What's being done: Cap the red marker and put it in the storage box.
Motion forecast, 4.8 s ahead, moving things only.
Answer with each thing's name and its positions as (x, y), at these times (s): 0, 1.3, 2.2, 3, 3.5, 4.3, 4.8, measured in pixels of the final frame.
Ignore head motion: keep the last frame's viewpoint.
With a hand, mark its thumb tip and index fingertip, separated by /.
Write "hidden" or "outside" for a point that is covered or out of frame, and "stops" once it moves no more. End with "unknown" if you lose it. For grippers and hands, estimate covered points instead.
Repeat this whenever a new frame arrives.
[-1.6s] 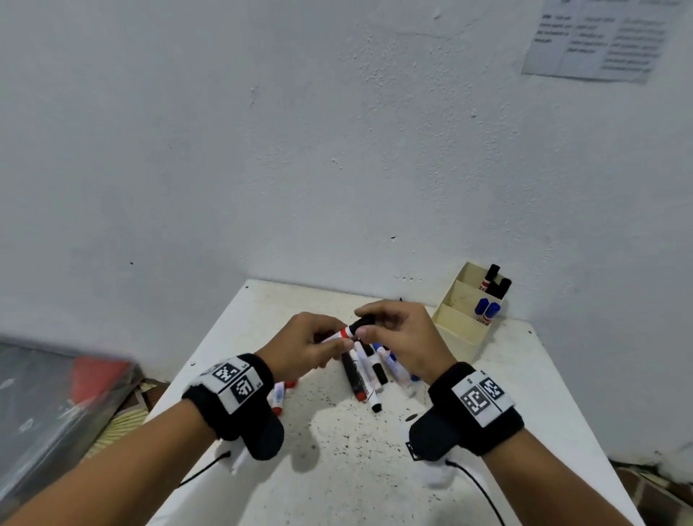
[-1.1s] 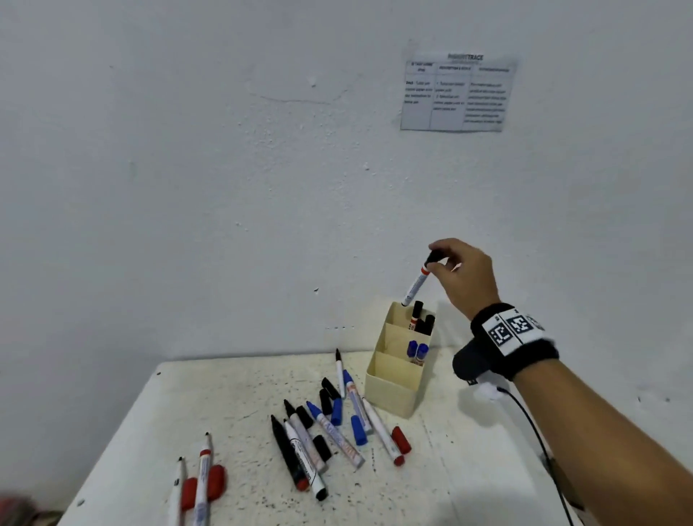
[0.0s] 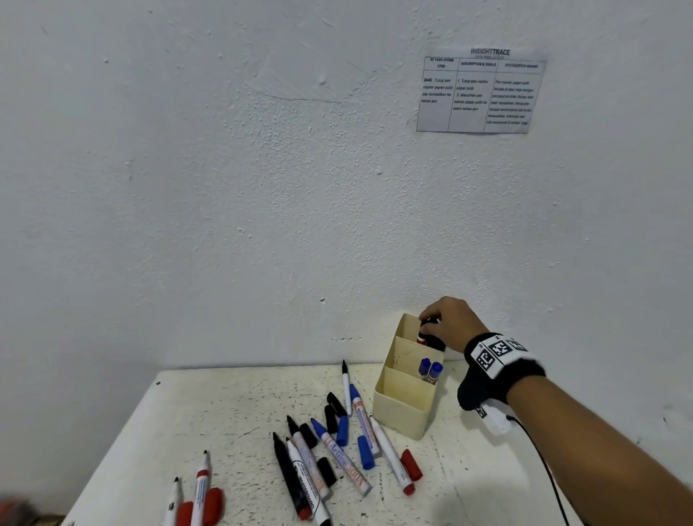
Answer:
cream storage box: (409, 379) (409, 379) hidden (429, 383) stops

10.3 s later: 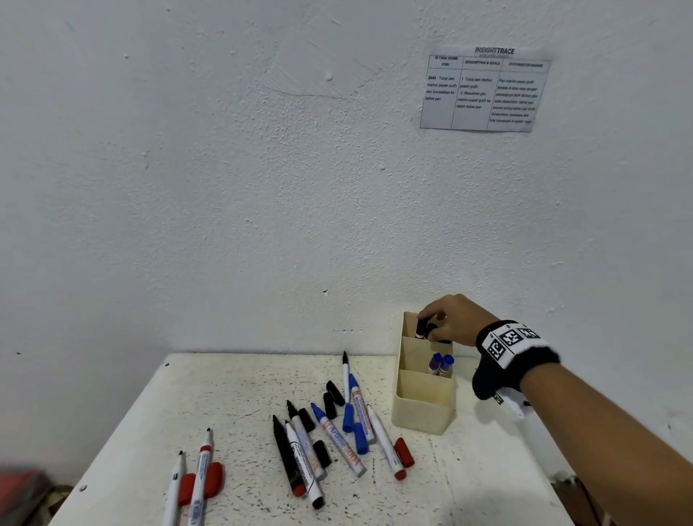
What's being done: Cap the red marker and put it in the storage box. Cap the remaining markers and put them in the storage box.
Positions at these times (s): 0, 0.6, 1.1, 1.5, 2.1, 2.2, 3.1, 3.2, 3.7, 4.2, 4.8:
slim white marker with black tip: (345, 375) (345, 375) (345, 375) (345, 375) hidden hidden (285, 371) (282, 375) (260, 403) (275, 417) (282, 424)
slim black cap: (330, 406) (330, 406) (330, 406) (330, 406) (330, 406) (330, 406) (330, 406) (330, 406) (302, 382) (308, 398) (286, 420)

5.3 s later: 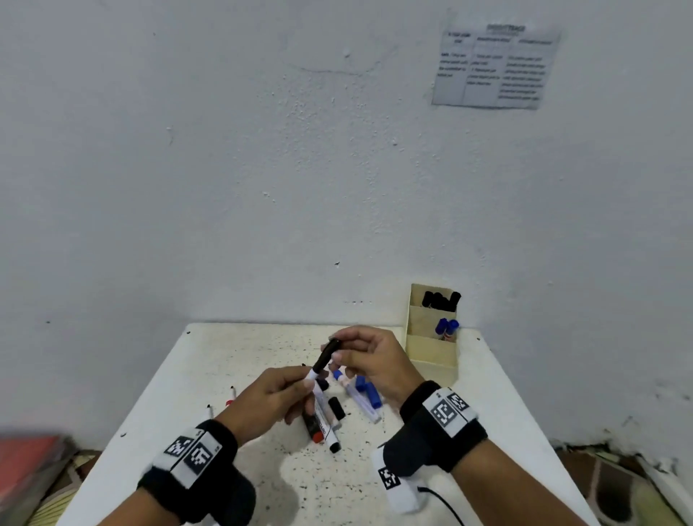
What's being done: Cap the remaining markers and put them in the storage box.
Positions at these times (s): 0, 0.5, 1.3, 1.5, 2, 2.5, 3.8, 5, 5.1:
slim white marker with black tip: (313, 373) (430, 260) (424, 281) (422, 287) (418, 301) stops
slim black cap: (327, 355) (448, 240) (429, 278) (426, 285) (418, 301) stops
blue-tipped marker: (360, 399) (360, 399) (360, 399) (360, 399) (360, 399) (360, 399) (264, 387) (250, 397) (260, 395)
blue cap: (361, 383) (361, 383) (361, 383) (361, 383) (361, 383) (361, 383) (343, 367) (344, 384) (339, 386)
right hand: (334, 358)/(330, 341) (449, 247)/(447, 237) unknown

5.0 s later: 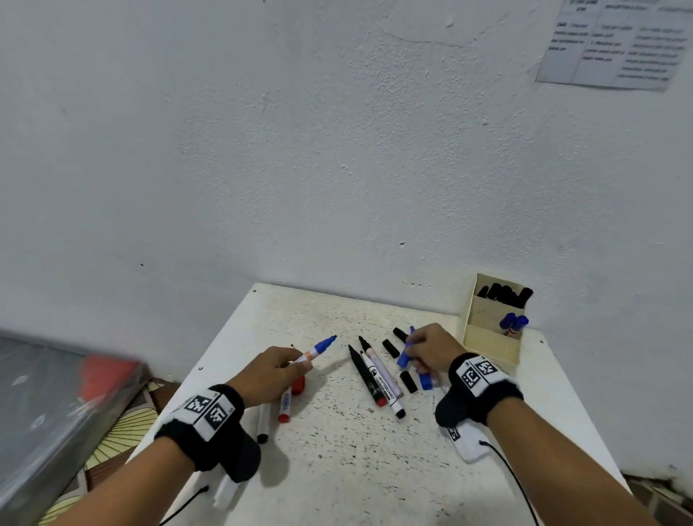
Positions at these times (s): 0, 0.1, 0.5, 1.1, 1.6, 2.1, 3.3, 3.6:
blue-tipped marker: (306, 357) (315, 357) (333, 360) (340, 365) (351, 374) (352, 358) (329, 353) (340, 352)
blue cap: (426, 380) (426, 380) (433, 391) (407, 363) (383, 348) (376, 345) (403, 342) (368, 340)
left hand: (311, 360)/(298, 378) (319, 362)/(306, 379) (339, 364)/(327, 379) (347, 367)/(339, 382) (363, 376)/(350, 389) (363, 358)/(351, 374) (335, 358)/(331, 369) (348, 355)/(340, 367)
right hand: (412, 352)/(409, 350) (414, 352)/(409, 339) (423, 389)/(420, 375) (418, 362)/(405, 342) (385, 338)/(380, 331) (385, 336)/(383, 334) (413, 347)/(407, 344) (373, 343)/(364, 336)

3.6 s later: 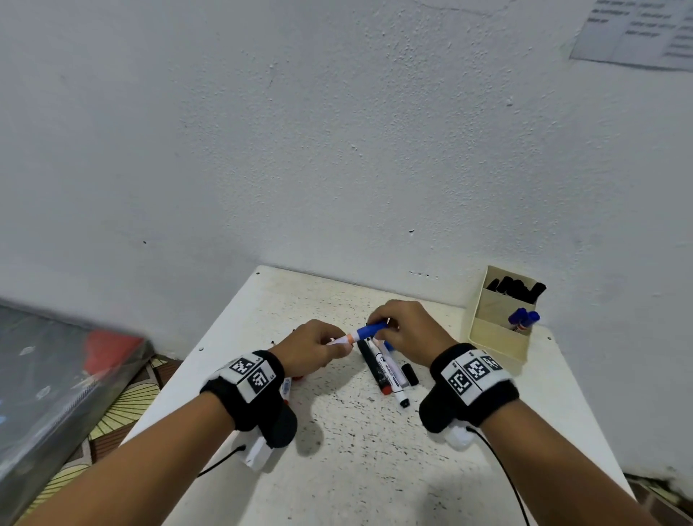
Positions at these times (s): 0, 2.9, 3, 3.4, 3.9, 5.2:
blue-tipped marker: (342, 341) (507, 321) stops
blue cap: (371, 330) (514, 315) stops
white marker with red end: hidden (447, 371) (447, 369) (411, 329) (370, 352) (252, 340)
right hand: (377, 333)/(367, 326) (447, 387)/(462, 377) (449, 386)/(462, 377) (411, 373)/(421, 380) (448, 376)/(447, 367) (319, 367)/(317, 346)

